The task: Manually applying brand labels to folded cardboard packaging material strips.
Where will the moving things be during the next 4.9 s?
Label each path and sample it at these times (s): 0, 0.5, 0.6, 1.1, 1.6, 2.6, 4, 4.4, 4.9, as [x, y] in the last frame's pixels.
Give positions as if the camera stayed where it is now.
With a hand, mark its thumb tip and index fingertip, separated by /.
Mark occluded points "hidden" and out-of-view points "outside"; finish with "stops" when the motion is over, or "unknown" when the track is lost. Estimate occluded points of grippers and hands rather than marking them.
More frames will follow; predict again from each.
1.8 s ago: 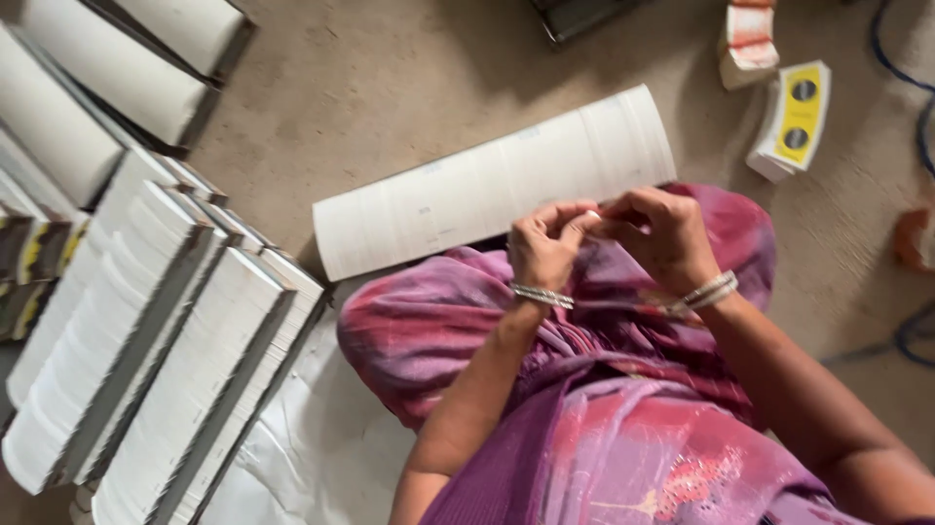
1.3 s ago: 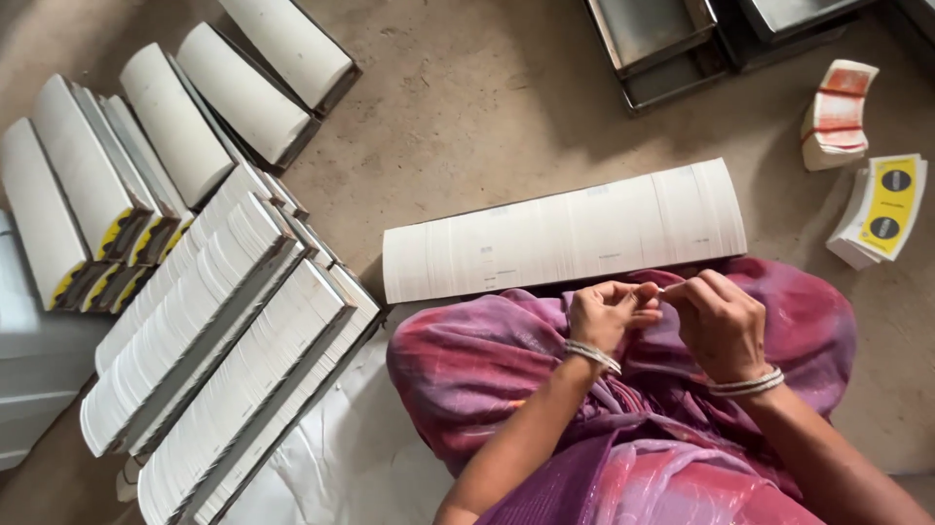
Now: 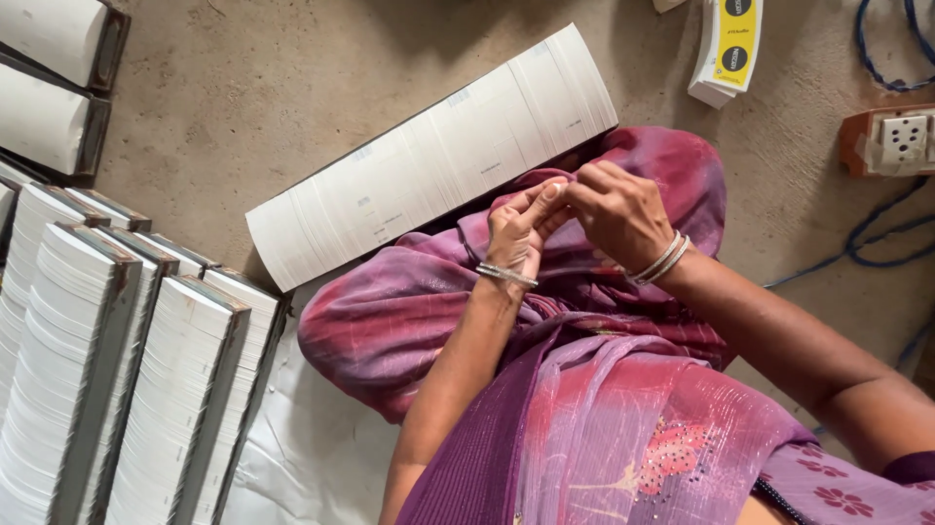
small folded white paper piece: [567, 187] [576, 195] [589, 201] [638, 92] [666, 5] [621, 64] hidden hidden [696, 128]
left hand: [549, 192]/[561, 183] [563, 187]/[563, 187] [576, 194]/[567, 200] [596, 116]/[595, 126] [602, 131]/[631, 80] [591, 69]/[598, 61] [579, 102]/[561, 97] [583, 91]/[561, 98] [580, 94]/[565, 98]
right hand: [572, 200]/[573, 194] [577, 205]/[575, 198] [591, 205]/[593, 201] [628, 99]/[628, 108] [646, 35]/[646, 38] [605, 91]/[604, 81] [682, 39]/[735, 23] [685, 37]/[746, 21] [720, 36]/[775, 22]

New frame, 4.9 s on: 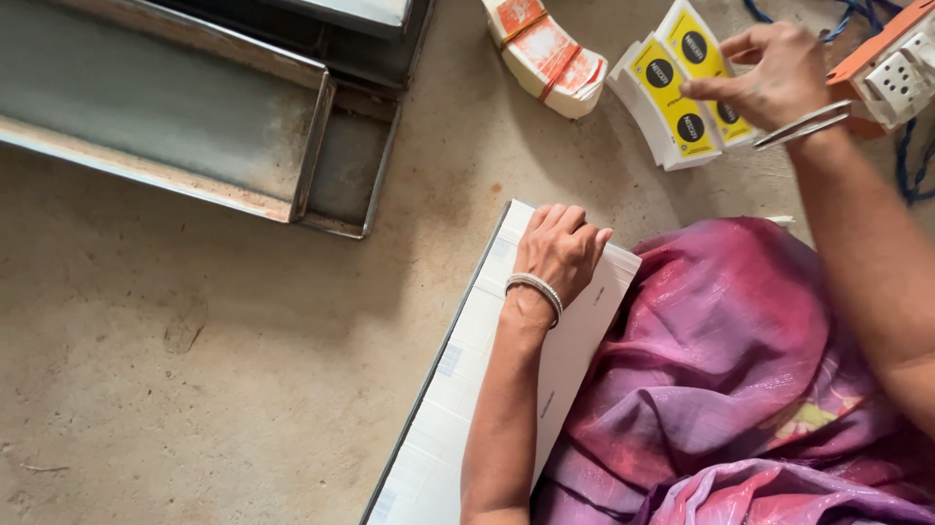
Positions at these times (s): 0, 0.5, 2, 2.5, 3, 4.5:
bunch of yellow Nescafe labels: [707, 76] [553, 153] [588, 164] [596, 180] [588, 180] [585, 224]
left hand: [608, 233]/[590, 241] [605, 234]/[586, 242] [632, 253]/[593, 246] [638, 249]/[599, 252] [626, 238]/[610, 247] [519, 211]/[521, 224]
right hand: [687, 95]/[728, 58] [556, 147]/[554, 134] [552, 170]/[560, 144] [547, 194]/[564, 180] [542, 197]/[556, 194] [539, 220]/[551, 219]

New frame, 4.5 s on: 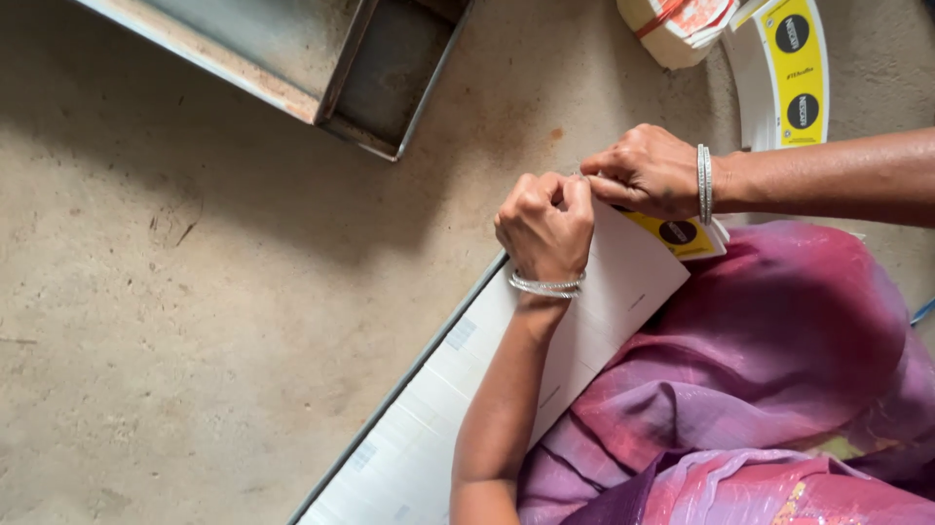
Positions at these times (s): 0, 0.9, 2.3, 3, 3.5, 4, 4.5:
bunch of yellow Nescafe labels: [654, 219] [666, 207] [863, 25] [878, 77] stops
bunch of yellow Nescafe labels: hidden hidden hidden hidden [816, 59] [678, 114] [667, 156]
left hand: [572, 177]/[569, 190] [574, 187]/[570, 176] [586, 203]/[573, 197] [669, 258]/[671, 242] [674, 274]/[664, 271] [677, 273]/[674, 253] [699, 294]/[660, 271]
right hand: [589, 185]/[601, 184] [570, 163]/[579, 158] outside [772, 65]/[845, 33] [794, 98]/[847, 36] [665, 138]/[667, 117] [650, 165]/[648, 144]

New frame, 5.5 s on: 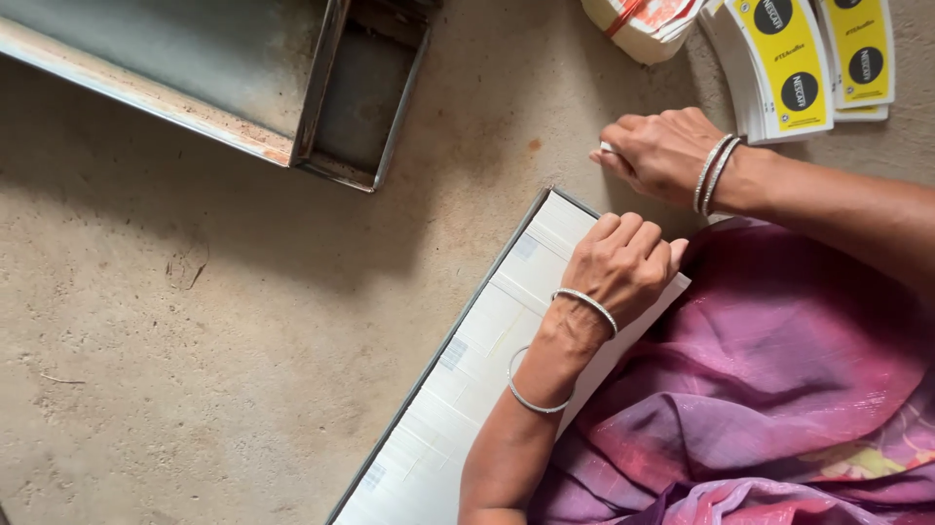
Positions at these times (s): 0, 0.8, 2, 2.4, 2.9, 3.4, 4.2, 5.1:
bunch of yellow Nescafe labels: [665, 168] [634, 219] [611, 210] [608, 214] [602, 217] [602, 190] [582, 200] [562, 153]
left hand: [682, 244]/[649, 264] [538, 193]/[536, 194] [594, 244]/[620, 206] [605, 253]/[635, 216] [512, 211]/[486, 174] [520, 219]/[509, 184] [529, 212]/[510, 180] [594, 283]/[558, 209]
right hand: [597, 158]/[629, 152] [557, 182]/[576, 183] [641, 210]/[639, 210] [659, 236]/[645, 231] [572, 202]/[589, 196] [576, 167]/[597, 172] [545, 179]/[567, 180] [603, 183]/[624, 179]

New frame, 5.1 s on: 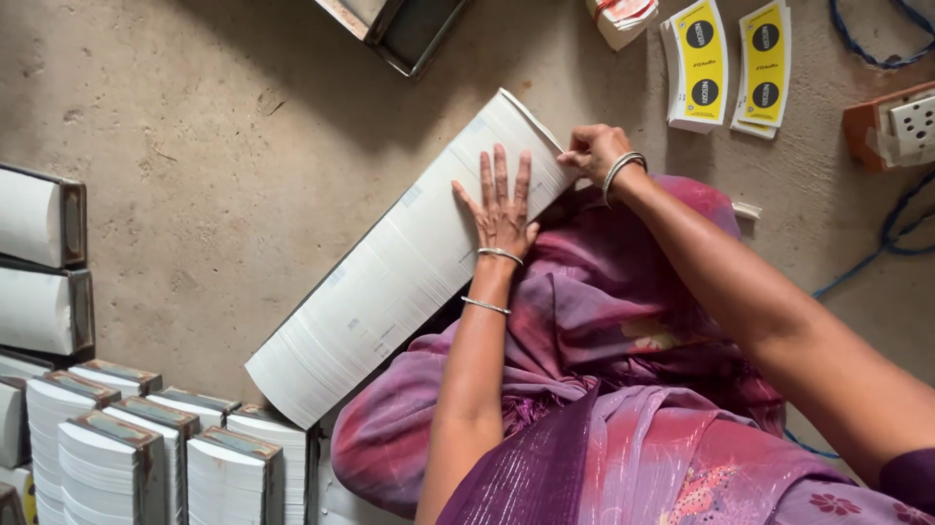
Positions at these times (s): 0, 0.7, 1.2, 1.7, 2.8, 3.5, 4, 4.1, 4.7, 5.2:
banded red and white paper bundle: [621, 17] [621, 17] [617, 4] [508, 33] [603, 52] [606, 18] [606, 18] [606, 18] outside [556, 102]
left hand: [541, 229]/[525, 152] [559, 197]/[552, 145] [538, 238]/[512, 170] [541, 237]/[518, 179] [512, 174]/[491, 149] [499, 79]/[499, 80] [499, 86]/[502, 80] [519, 109]/[503, 83] [550, 205]/[557, 162] [556, 214]/[561, 169]
right hand: [562, 157]/[577, 158] [572, 175]/[569, 175] [617, 67]/outside [529, 52]/[550, 18] [584, 78]/[620, 17] [554, 215]/[575, 202] [555, 226]/[565, 196] [558, 208]/[562, 191] outside [574, 99]/[576, 64]

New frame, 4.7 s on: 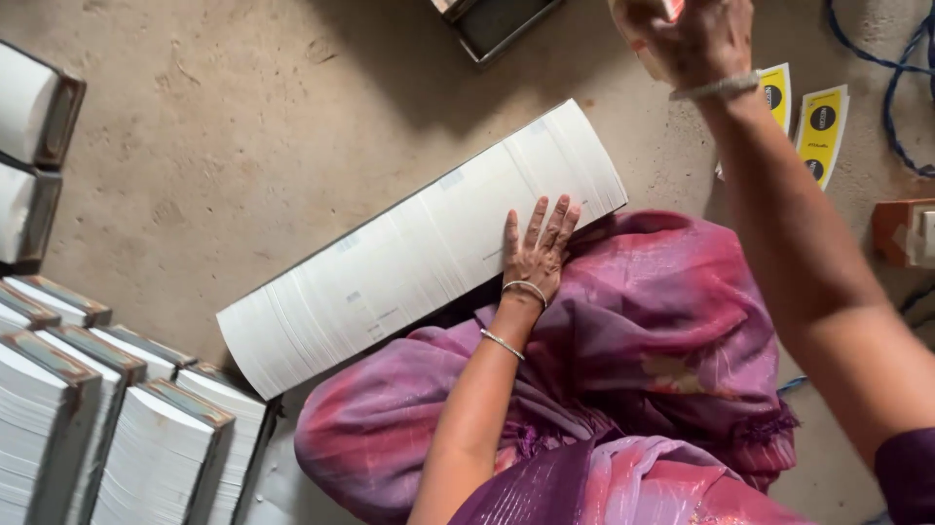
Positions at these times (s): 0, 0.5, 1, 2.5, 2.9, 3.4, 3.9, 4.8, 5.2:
banded red and white paper bundle: [653, 23] [592, 147] [564, 78] [483, 214] [411, 251] [296, 356] [257, 388] [258, 298] [552, 83]
left hand: [559, 247]/[576, 206] [562, 257]/[577, 214] [286, 373]/[265, 390] [280, 378]/[269, 403] [285, 381]/[274, 405] [295, 398]/[282, 406] [283, 409]/[285, 389] [293, 398]/[282, 411] [291, 390]/[274, 401]
right hand: [628, 33]/outside [607, 149]/[619, 114] [574, 103]/[564, 83] [499, 215]/[498, 182] [441, 263]/[421, 227] [349, 354]/[304, 350] [298, 383]/[239, 382] [281, 301]/[243, 272] [553, 108]/[560, 50]

